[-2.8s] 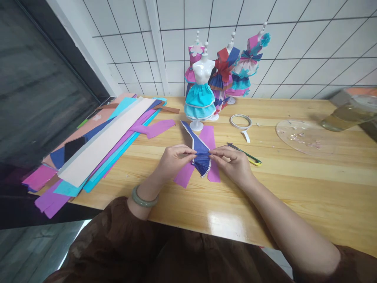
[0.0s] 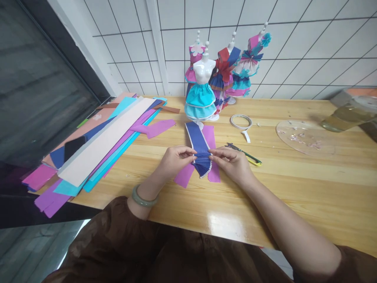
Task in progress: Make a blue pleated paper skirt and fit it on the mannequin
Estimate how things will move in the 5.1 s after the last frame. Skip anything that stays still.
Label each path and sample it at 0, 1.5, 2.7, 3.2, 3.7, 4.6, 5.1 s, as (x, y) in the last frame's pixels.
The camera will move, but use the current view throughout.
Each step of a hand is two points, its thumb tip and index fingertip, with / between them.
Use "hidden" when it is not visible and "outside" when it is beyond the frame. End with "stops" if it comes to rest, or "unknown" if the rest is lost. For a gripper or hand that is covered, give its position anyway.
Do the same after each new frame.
left hand: (198, 158)/(198, 155) (198, 157)/(196, 156) (198, 158)/(196, 151) (199, 160)/(199, 150) (199, 161)/(200, 147) (198, 158)/(199, 147) (196, 156)/(199, 152)

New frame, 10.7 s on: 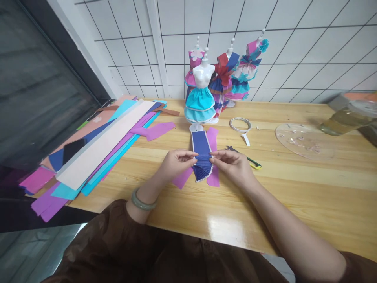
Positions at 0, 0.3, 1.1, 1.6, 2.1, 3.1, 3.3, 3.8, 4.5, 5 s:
left hand: (200, 162)/(200, 155) (197, 160)/(199, 157) (196, 160)/(197, 159) (197, 162)/(197, 159) (197, 162)/(197, 160) (196, 162)/(198, 158) (196, 162)/(198, 158) (195, 161)/(198, 163) (203, 169)/(204, 157) (199, 164)/(200, 165)
right hand: (211, 160)/(210, 155) (211, 160)/(207, 157) (209, 160)/(208, 161) (208, 162)/(208, 161) (208, 161)/(208, 161) (210, 163)/(205, 159) (211, 162)/(205, 159) (212, 161)/(207, 161) (209, 165)/(204, 164) (208, 166)/(202, 162)

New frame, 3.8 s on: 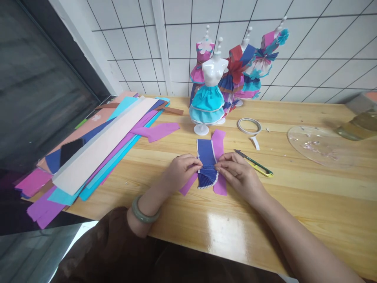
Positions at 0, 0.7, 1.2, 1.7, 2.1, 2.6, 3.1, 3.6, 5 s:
left hand: (201, 167)/(204, 169) (210, 177)/(211, 163) (205, 170)/(206, 171) (206, 171)/(209, 170) (202, 168)/(208, 162) (201, 164)/(204, 156) (207, 172)/(208, 154) (208, 175)/(206, 151) (205, 170)/(202, 165)

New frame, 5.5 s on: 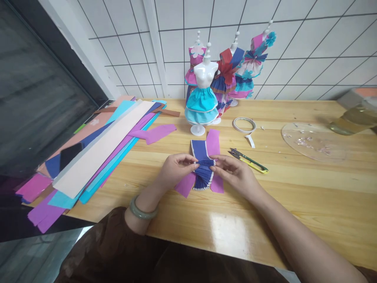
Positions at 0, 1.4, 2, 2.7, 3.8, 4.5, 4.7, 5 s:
right hand: (212, 168)/(209, 159) (215, 165)/(213, 162) (215, 166)/(216, 163) (216, 166)/(215, 163) (216, 165)/(213, 160) (216, 165)/(209, 161) (216, 165)/(209, 164) (216, 166)/(211, 165)

